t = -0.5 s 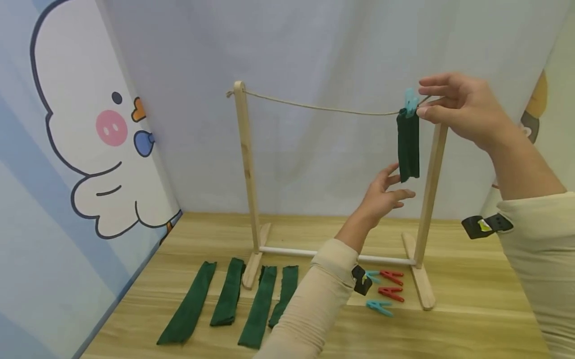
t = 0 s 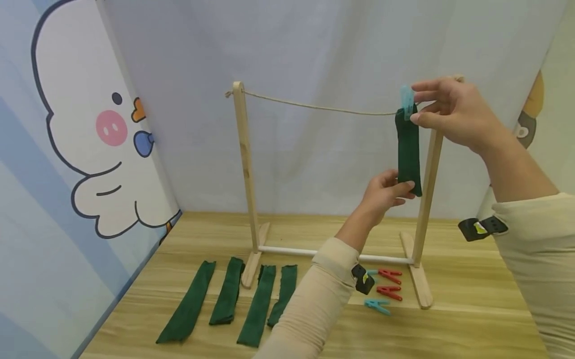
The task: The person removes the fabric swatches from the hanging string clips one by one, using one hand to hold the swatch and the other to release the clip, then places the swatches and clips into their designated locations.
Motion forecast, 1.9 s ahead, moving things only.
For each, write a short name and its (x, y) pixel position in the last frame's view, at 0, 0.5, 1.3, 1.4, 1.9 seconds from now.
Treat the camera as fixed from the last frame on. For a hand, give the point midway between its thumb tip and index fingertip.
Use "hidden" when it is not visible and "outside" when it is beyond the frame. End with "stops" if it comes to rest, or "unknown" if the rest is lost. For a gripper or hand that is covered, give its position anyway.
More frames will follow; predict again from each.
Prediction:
dark green fabric swatch: (408, 152) (403, 155) (399, 154) (398, 154) (393, 153)
light blue clothespin: (407, 103) (410, 106) (411, 108) (411, 107) (419, 98)
left hand: (402, 179) (395, 184) (388, 187) (387, 188) (378, 189)
right hand: (402, 108) (400, 108) (409, 103) (411, 100) (418, 90)

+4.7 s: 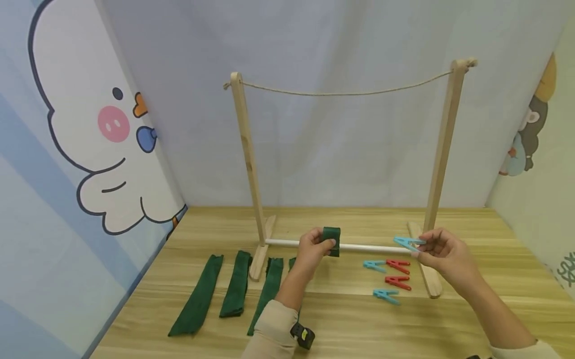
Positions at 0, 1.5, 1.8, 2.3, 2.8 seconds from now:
dark green fabric swatch: (332, 237) (322, 278) (323, 285) (324, 290) (323, 293)
light blue clothespin: (409, 243) (415, 287) (416, 297) (418, 302) (416, 302)
left hand: (328, 234) (314, 287) (310, 289) (313, 296) (311, 304)
right hand: (406, 244) (413, 283) (412, 289) (416, 294) (415, 297)

